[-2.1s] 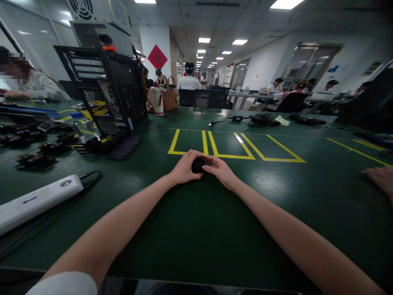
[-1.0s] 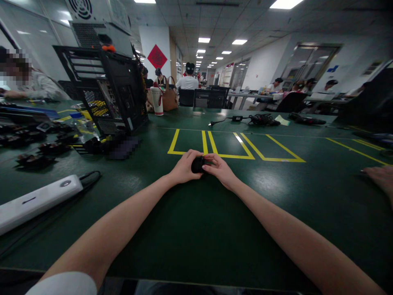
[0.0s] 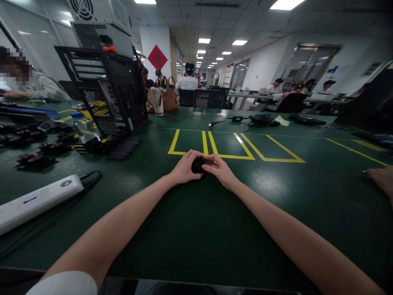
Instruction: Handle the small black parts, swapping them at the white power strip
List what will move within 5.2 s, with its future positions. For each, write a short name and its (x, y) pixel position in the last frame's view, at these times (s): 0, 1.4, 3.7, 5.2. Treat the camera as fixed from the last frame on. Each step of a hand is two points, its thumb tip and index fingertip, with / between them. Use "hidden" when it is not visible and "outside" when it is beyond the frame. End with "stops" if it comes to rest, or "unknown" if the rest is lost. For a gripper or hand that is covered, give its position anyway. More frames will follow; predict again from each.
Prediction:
small black mouse-shaped plastic part: (198, 165) (194, 178) (57, 240) (200, 162)
left hand: (202, 174)/(205, 157) (197, 189)/(197, 169) (61, 253)/(71, 217) (203, 171)/(206, 154)
right hand: (205, 168)/(205, 159) (201, 190)/(197, 171) (55, 251)/(72, 224) (205, 165)/(204, 157)

